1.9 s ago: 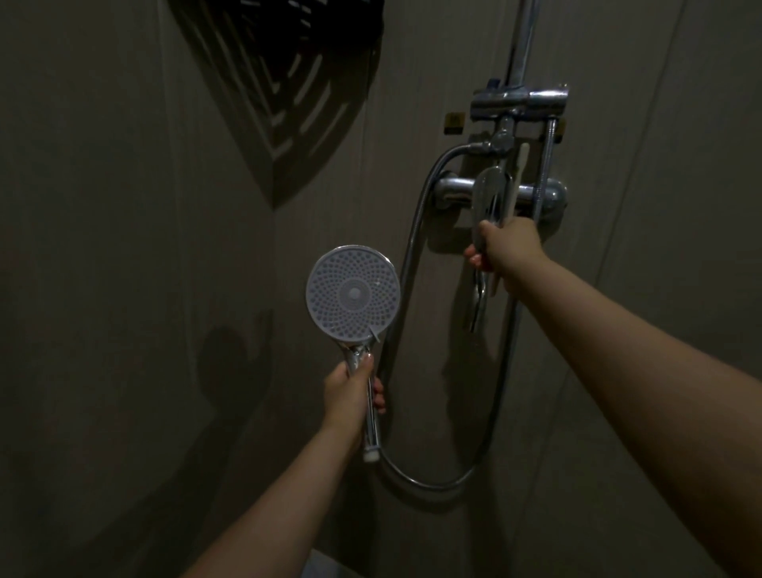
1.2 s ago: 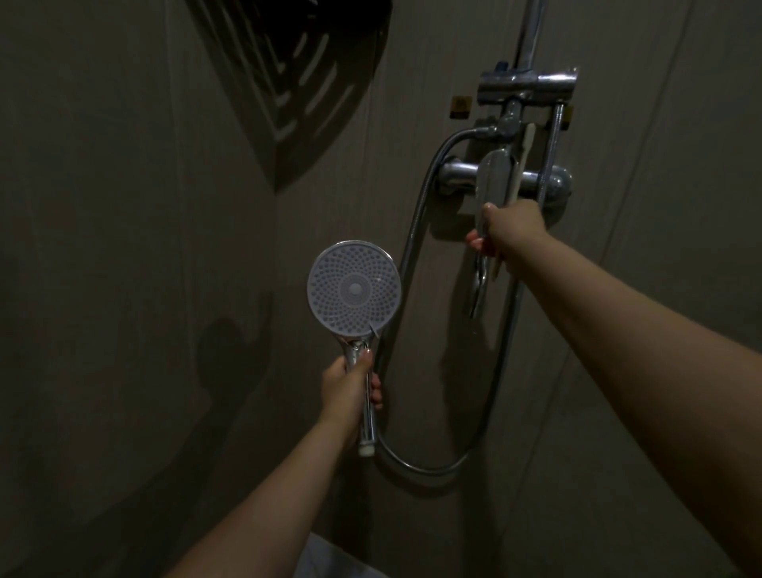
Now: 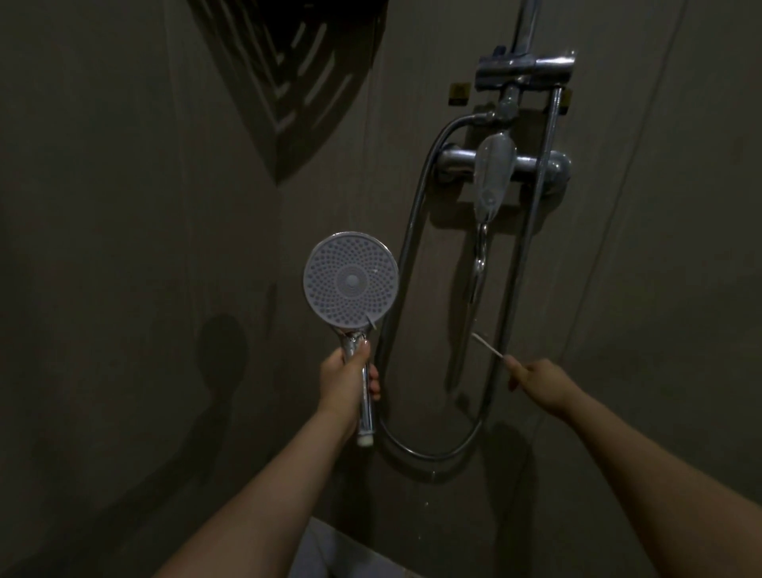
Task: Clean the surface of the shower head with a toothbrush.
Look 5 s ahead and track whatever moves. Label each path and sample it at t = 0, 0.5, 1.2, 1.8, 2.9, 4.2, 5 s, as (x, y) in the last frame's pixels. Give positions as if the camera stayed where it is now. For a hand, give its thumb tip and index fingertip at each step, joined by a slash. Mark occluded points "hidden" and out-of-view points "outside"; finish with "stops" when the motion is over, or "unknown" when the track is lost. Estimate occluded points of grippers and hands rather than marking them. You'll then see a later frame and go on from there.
round chrome handheld shower head: (354, 309) (365, 309) (360, 315) (369, 316) (346, 314) outside outside
white toothbrush with dark bristles: (498, 353) (496, 347) (495, 342) (501, 338) (477, 192) outside outside
chrome faucet lever: (493, 176) (493, 176) (493, 176) (493, 176) (492, 174) (510, 136) (510, 136)
left hand: (367, 341)/(370, 354) (377, 342)/(382, 355) (373, 347)/(376, 362) (380, 348)/(385, 361) (356, 347)/(362, 361) outside outside
right hand: (504, 358)/(509, 394) (502, 344)/(510, 366) (498, 343)/(504, 359) (505, 336)/(516, 356) (479, 197)/(475, 217) outside outside

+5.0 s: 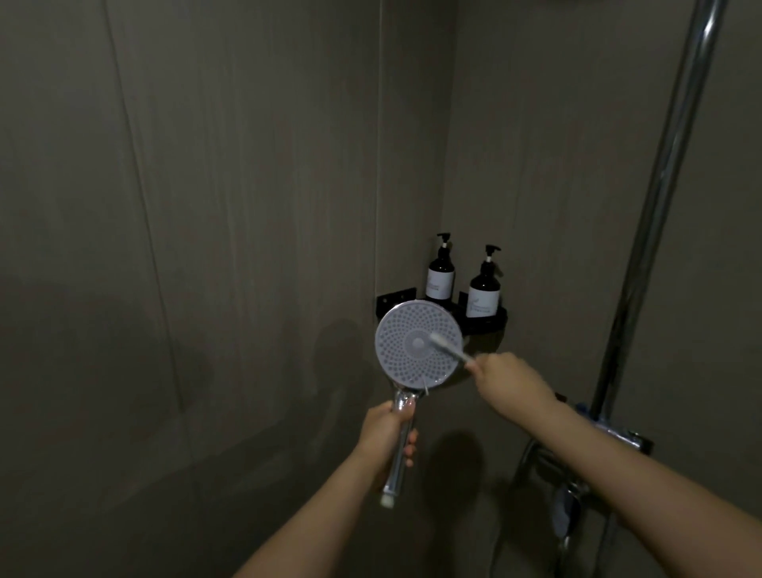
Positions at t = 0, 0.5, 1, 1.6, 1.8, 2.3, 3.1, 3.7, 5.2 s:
round chrome handheld shower head: (413, 372) (421, 378) (428, 382) (413, 367) (416, 359) (420, 350) (430, 345) (424, 340) (416, 338)
white toothbrush with dark bristles: (466, 359) (470, 345) (449, 357) (478, 344) (475, 348) (472, 336) (462, 304) (481, 327) (452, 372)
left hand: (411, 406)/(410, 418) (421, 409)/(420, 423) (427, 416)/(423, 433) (413, 400)/(411, 415) (416, 395)/(412, 408) (419, 385)/(416, 400) (427, 380)/(424, 395) (421, 376)/(417, 392) (384, 345)/(423, 393)
right hand: (471, 358)/(476, 385) (471, 354)/(472, 370) (460, 354)/(459, 363) (481, 349)/(478, 360) (476, 351)/(477, 365) (480, 335)/(482, 345) (467, 308)/(470, 318) (487, 326)/(489, 344) (451, 375)/(457, 384)

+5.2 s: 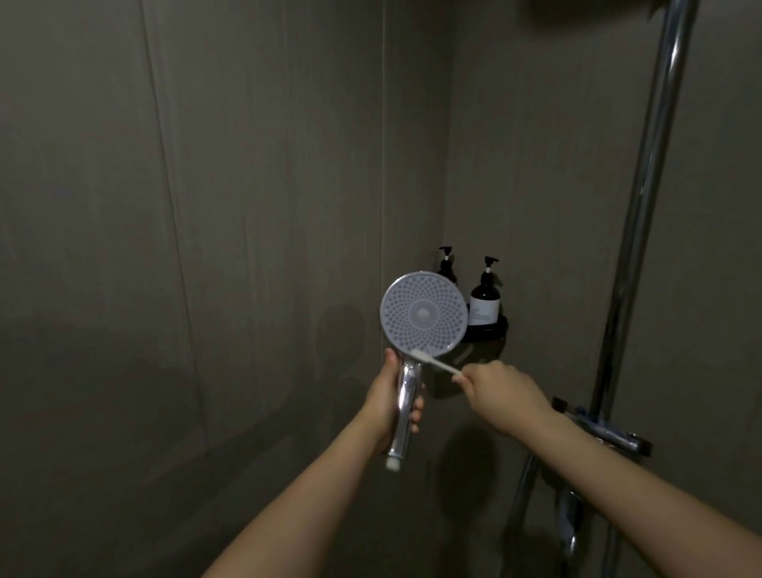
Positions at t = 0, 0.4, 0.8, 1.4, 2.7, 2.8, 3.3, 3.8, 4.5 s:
round chrome handheld shower head: (419, 340) (420, 332) (414, 327) (404, 310) (369, 293) (372, 294) (376, 304) (392, 313) (411, 315)
white toothbrush with dark bristles: (452, 371) (439, 405) (444, 365) (434, 364) (434, 414) (438, 412) (443, 361) (433, 342) (468, 284)
left hand: (389, 346)/(426, 391) (386, 340)/(427, 377) (380, 336)/(425, 377) (370, 319)/(416, 356) (378, 320)/(396, 335) (381, 320)/(399, 337) (377, 327)/(403, 348) (364, 326)/(415, 354) (402, 341)/(423, 363)
right hand: (451, 373)/(458, 382) (438, 396)/(445, 407) (443, 369)/(450, 378) (434, 374)/(444, 384) (435, 410)/(444, 402) (438, 410)/(447, 401) (442, 366)/(455, 381) (433, 346)/(442, 360) (467, 291)/(471, 316)

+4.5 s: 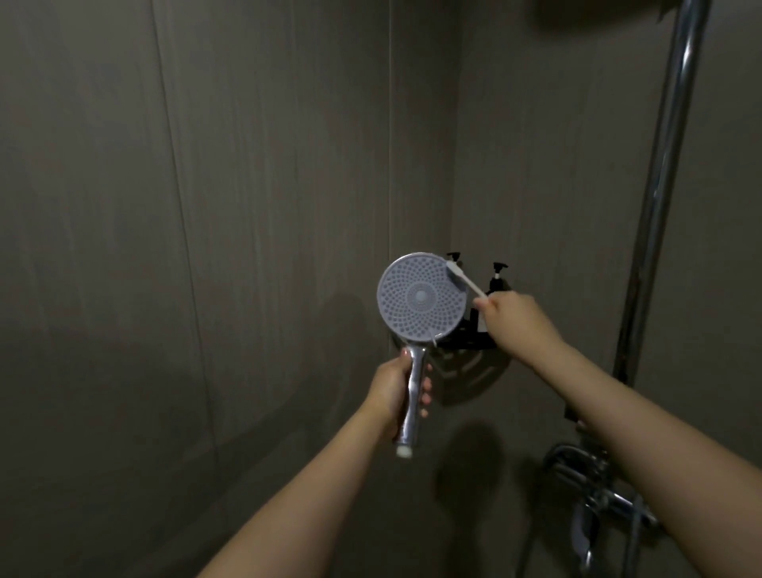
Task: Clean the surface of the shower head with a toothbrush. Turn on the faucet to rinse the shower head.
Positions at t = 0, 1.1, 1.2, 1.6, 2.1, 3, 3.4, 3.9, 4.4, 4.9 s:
round chrome handheld shower head: (419, 323) (433, 330) (437, 332) (423, 341) (417, 321) (383, 285) (377, 287) (375, 290) (392, 296) (431, 349)
white toothbrush with dark bristles: (477, 291) (465, 330) (487, 310) (485, 360) (489, 332) (446, 309) (439, 313) (437, 319) (434, 325) hidden
left hand: (410, 349)/(432, 372) (423, 353)/(436, 377) (425, 353)/(438, 378) (417, 362)/(434, 388) (412, 341)/(428, 363) (379, 302)/(393, 317) (372, 303)/(385, 317) (371, 305)/(383, 320) (388, 311)/(402, 327) (429, 369)/(447, 384)
right hand: (476, 298)/(480, 323) (469, 331)/(478, 351) (484, 317)/(492, 344) (482, 366)/(504, 386) (493, 327)/(507, 359) (451, 319)/(454, 318) (449, 314)/(448, 317) unknown

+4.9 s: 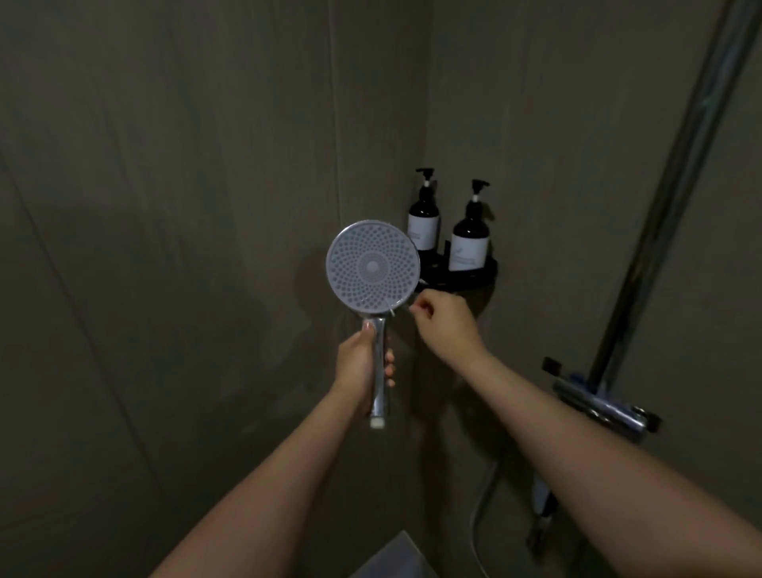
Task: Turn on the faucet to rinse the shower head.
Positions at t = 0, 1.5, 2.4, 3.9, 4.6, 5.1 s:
round chrome handheld shower head: (374, 294) (469, 522) (499, 547) (515, 566) (510, 571) outside
chrome faucet lever: hidden (549, 485) (552, 474) (555, 469) stops
left hand: (372, 320)/(392, 340) (466, 546)/(482, 573) (494, 563)/outside outside outside/(511, 568) (505, 568)/(502, 547)
right hand: (414, 303)/(417, 311) (547, 491)/(554, 507) (538, 487)/(531, 488) (539, 492)/(536, 486) (524, 559)/(529, 546) (520, 560)/(526, 566)

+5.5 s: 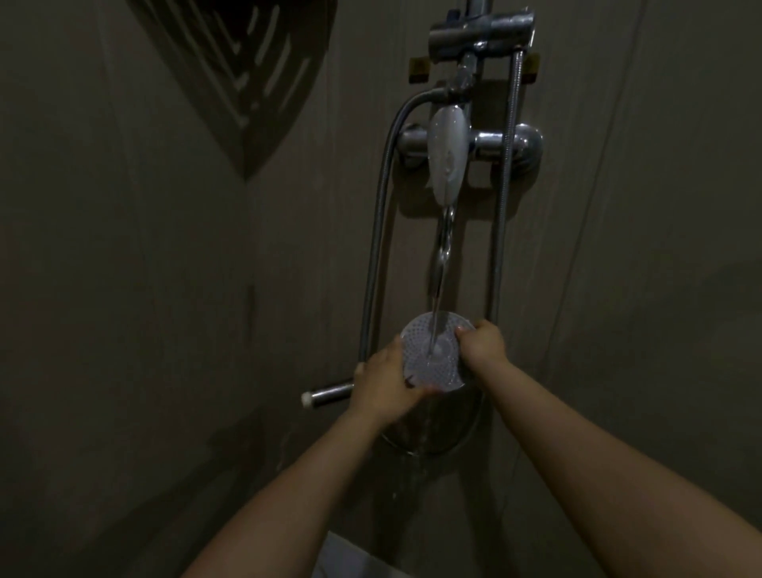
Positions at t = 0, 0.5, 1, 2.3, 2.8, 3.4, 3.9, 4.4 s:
round chrome handheld shower head: (414, 361) (416, 369) (405, 380) (391, 329) (371, 326) (409, 329) (423, 358) (403, 336)
left hand: (442, 380)/(415, 336) (431, 368)/(402, 322) (402, 353)/(385, 341) (408, 338)/(411, 335) (393, 333)/(395, 328) (426, 341)/(412, 332) (427, 373)/(413, 360) (419, 350)/(411, 347)
right hand: (460, 326)/(461, 328) (434, 331)/(431, 330) (432, 319)/(425, 315) (422, 349)/(424, 380) (434, 370)/(433, 383) (471, 246)/(474, 269) (443, 172)/(452, 191) (440, 189)/(443, 197)

